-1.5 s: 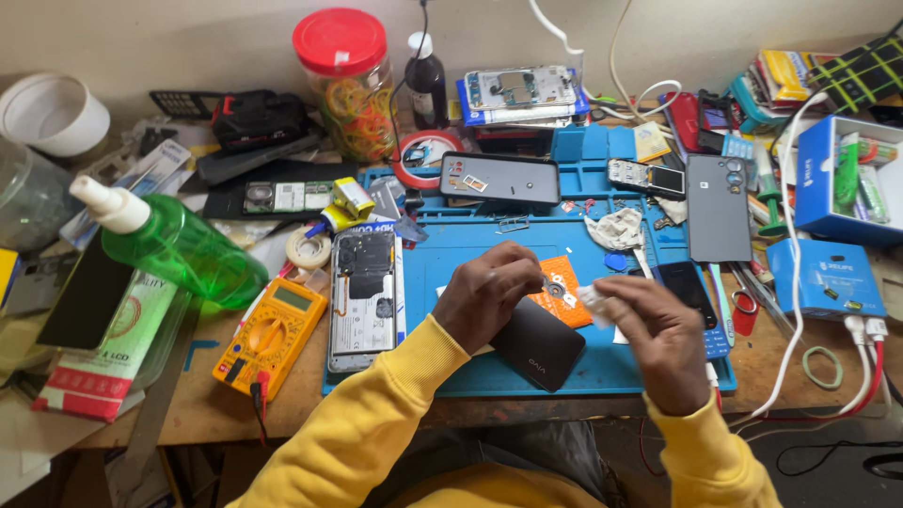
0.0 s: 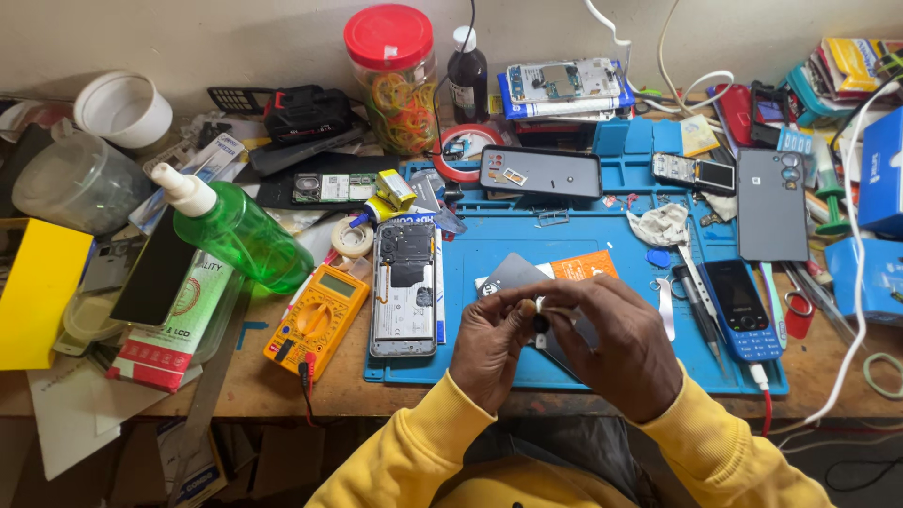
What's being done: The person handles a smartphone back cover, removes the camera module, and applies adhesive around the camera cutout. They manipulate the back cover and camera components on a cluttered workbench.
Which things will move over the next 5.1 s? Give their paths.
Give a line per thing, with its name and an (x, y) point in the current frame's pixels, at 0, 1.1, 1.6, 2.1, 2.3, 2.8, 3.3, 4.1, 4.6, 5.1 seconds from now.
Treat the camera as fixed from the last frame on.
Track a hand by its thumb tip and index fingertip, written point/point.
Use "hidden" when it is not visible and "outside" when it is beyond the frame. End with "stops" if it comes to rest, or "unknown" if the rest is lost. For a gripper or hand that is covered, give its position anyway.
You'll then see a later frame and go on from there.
dark grey phone back cover: (533, 303) (533, 303) (533, 303) (533, 300) (538, 300) (541, 299) (560, 315) (554, 331) (537, 338) (546, 339)
small camera lens module: (539, 323) (533, 292) (526, 293) (447, 292) (422, 297) (511, 313) (605, 292) (546, 293) (522, 295) (523, 295)
small white cleaning wipe: hidden (555, 316) (561, 336) (610, 275) stops
left hand: (531, 303)/(543, 290) (523, 294)/(530, 272) (515, 292)/(520, 267) (438, 300)/(433, 273) (412, 305)/(405, 277) (500, 315)/(500, 291) (504, 306)/(537, 245) (480, 306)/(506, 295) (491, 304)/(502, 279) (507, 284)/(509, 278)
right hand: (550, 310)/(548, 280) (546, 313)/(552, 275) (558, 334)/(554, 292) (553, 339)/(568, 303) (551, 347)/(566, 292) (537, 338)/(540, 318) (632, 312)/(633, 294) (575, 310)/(577, 297) (550, 320)/(543, 304) (573, 294)/(566, 273)

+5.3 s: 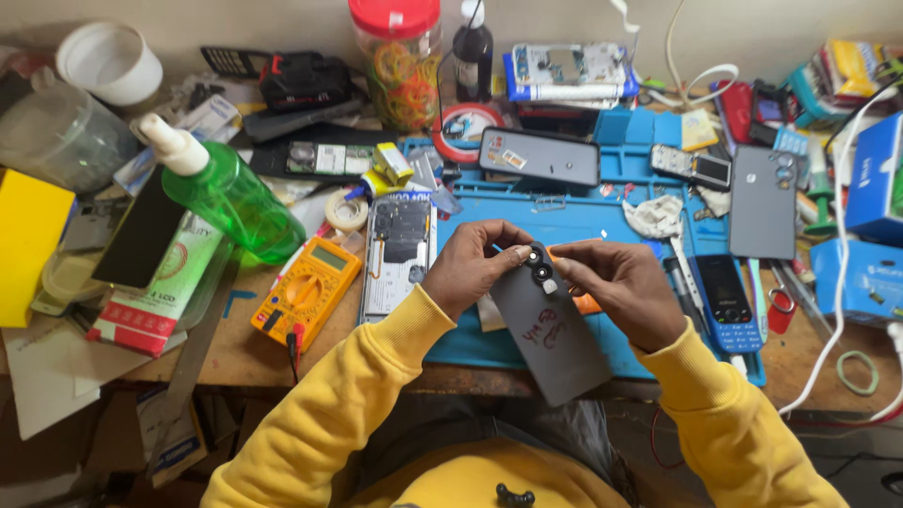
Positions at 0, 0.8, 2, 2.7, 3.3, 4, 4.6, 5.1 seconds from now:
dark grey phone back cover: (549, 323) (536, 287) (518, 273) (479, 223) (522, 254) (545, 272) (539, 274) (539, 261)
small camera lens module: (542, 270) (551, 235) (553, 222) (501, 163) (543, 192) (547, 215) (540, 218) (539, 208)
left hand: (527, 252)/(534, 249) (544, 236)/(540, 213) (556, 238)/(528, 179) (491, 199)/(506, 166) (508, 217)/(558, 183) (537, 244)/(548, 227) (530, 245)/(541, 228) (529, 235)/(537, 209)
right hand: (565, 270)/(552, 257) (563, 222)/(560, 215) (568, 230)/(564, 213) (599, 201)/(584, 187) (564, 181)/(550, 192) (562, 199)/(555, 212) (554, 199)/(544, 199) (561, 184)/(542, 187)

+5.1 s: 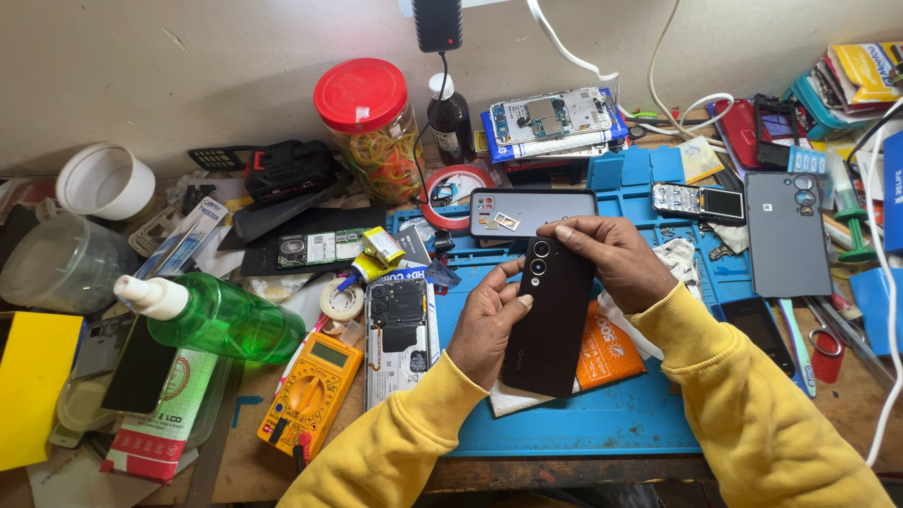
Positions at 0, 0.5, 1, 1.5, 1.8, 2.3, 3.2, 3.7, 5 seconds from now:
dark grey phone back cover: (549, 316) (542, 318) (534, 317) (445, 349) (468, 384) (471, 373) (496, 369) stops
small camera lens module: (539, 264) (530, 267) (525, 271) (581, 349) (555, 376) stops
yellow glue tube: (377, 255) (377, 255) (377, 255) (377, 255) (377, 255) (377, 255) (377, 255) (394, 230) (507, 484)
small blue glue cap: (348, 282) (348, 282) (348, 282) (348, 282) (348, 282) (348, 282) (348, 282) (396, 239) outside
left hand: (531, 297)/(538, 263) (526, 287)/(527, 255) (518, 274)/(515, 261) (385, 297)/(448, 272) (406, 334)/(452, 288) (448, 343)/(432, 289) (290, 351)/(285, 325) (363, 240)/(356, 231) (505, 493)/(501, 439)
right hand: (561, 232)/(541, 234) (578, 215)/(535, 236) (590, 231)/(541, 247) (586, 349)/(569, 313) (557, 396)/(556, 341) (578, 368)/(577, 333) (592, 350)/(599, 316) (612, 356)/(621, 332) outside/(517, 434)

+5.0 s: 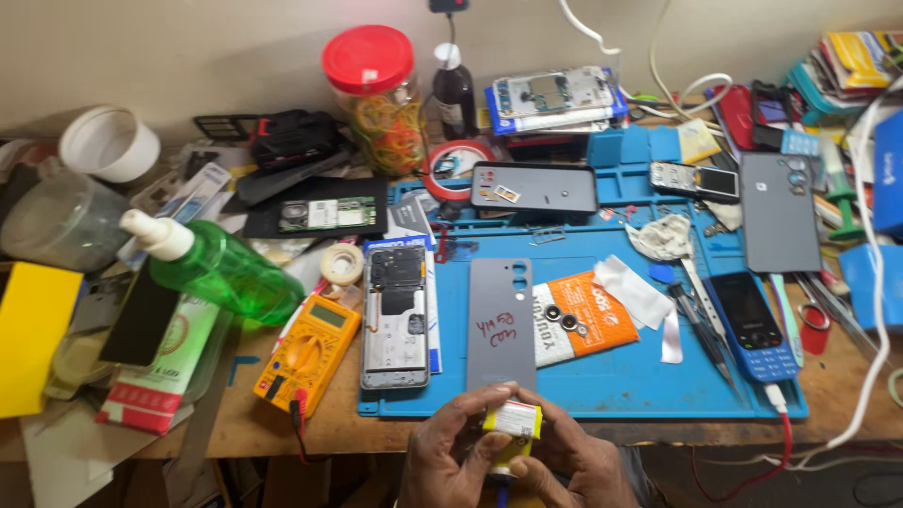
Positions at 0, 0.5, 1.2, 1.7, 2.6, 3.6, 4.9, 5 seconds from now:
yellow glue tube: (511, 432) (515, 448) (519, 408) (562, 423) (665, 321) (611, 314) (599, 319) (599, 320)
small blue glue cap: (502, 492) (533, 496) (525, 451) (520, 422) (451, 298) stops
left hand: (510, 433)/(507, 387) (497, 426)/(506, 408) (514, 427)/(511, 393) (517, 423)/(509, 420) (556, 317)/(557, 303) (563, 334)/(556, 307) (567, 328)/(553, 319) (566, 328)/(553, 319)
right hand: (515, 459)/(520, 389) (531, 447)/(524, 411) (538, 429)/(534, 396) (569, 440)/(560, 400) (666, 337)/(660, 308) (613, 329)/(616, 305) (598, 337)/(603, 310) (598, 337)/(605, 309)

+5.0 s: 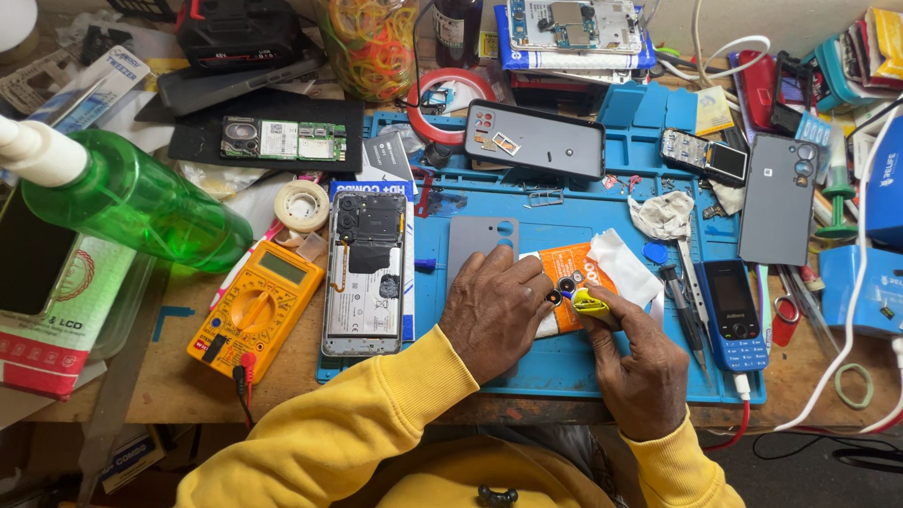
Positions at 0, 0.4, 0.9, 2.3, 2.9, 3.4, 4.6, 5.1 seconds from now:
yellow glue tube: (587, 302) (588, 303) (589, 308) (599, 306) (592, 303) (602, 299) (600, 285) (597, 279)
right hand: (583, 320)/(597, 291) (584, 322)/(596, 292) (585, 324)/(595, 296) (593, 319)/(604, 295) (588, 317)/(600, 291) (595, 313)/(608, 288) (597, 299)/(605, 273) (594, 293)/(603, 267)

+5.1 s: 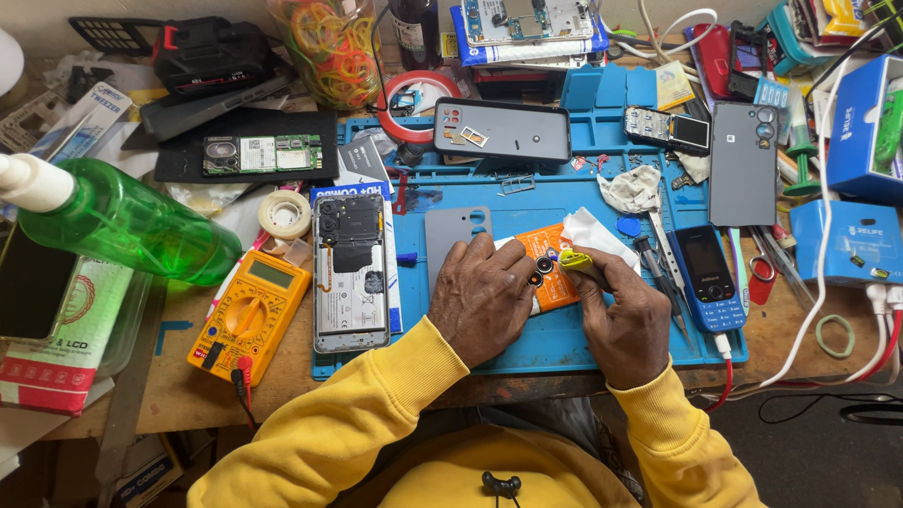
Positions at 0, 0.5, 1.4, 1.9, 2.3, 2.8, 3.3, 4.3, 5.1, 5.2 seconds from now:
small camera lens module: (542, 270) (542, 269) (538, 269) (538, 271) (537, 271) (538, 270) (537, 269) (554, 260) (557, 286) (557, 286)
yellow glue tube: (574, 260) (573, 256) (576, 253) (580, 256) (576, 258) (574, 261) (577, 260) (669, 246) (663, 245) (656, 245)
left hand: (532, 292)/(526, 275) (532, 292)/(528, 275) (527, 293)/(523, 275) (528, 293)/(520, 278) (527, 293)/(521, 276) (529, 292)/(522, 278) (528, 293)/(522, 276) (546, 280)/(562, 228) (522, 293)/(537, 242) (522, 301)/(533, 250)
right hand: (572, 273)/(579, 247) (571, 271)/(576, 245) (572, 267)/(579, 243) (575, 271)/(584, 246) (572, 272)/(580, 247) (570, 277)/(578, 251) (575, 277)/(582, 253) (665, 256)/(666, 241) (659, 257)/(662, 237) (652, 256)/(654, 237)

